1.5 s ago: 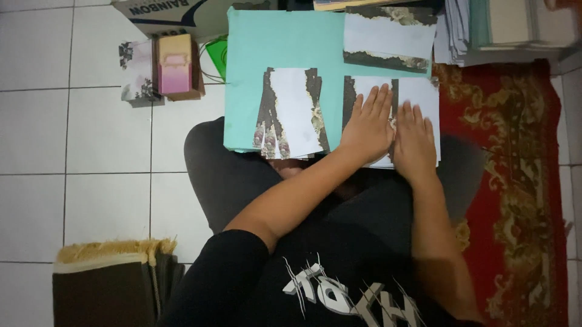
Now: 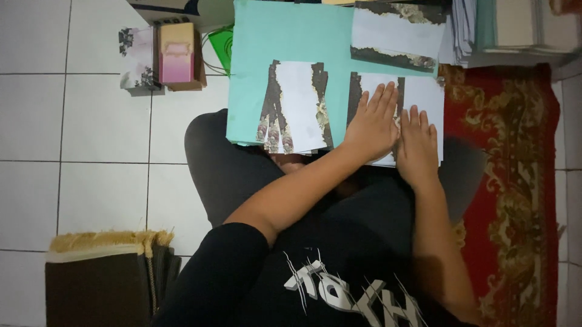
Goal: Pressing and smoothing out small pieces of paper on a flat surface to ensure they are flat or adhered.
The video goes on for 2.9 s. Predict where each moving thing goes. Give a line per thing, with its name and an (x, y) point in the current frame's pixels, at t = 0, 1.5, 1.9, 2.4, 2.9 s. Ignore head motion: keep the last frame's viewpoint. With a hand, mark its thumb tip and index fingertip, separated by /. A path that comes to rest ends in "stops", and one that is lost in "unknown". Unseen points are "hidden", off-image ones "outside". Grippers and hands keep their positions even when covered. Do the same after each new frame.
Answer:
right hand: (403, 137)/(404, 111) (402, 132)/(404, 107) (404, 110)/(403, 85) (404, 113)/(409, 90) (402, 132)/(405, 110)

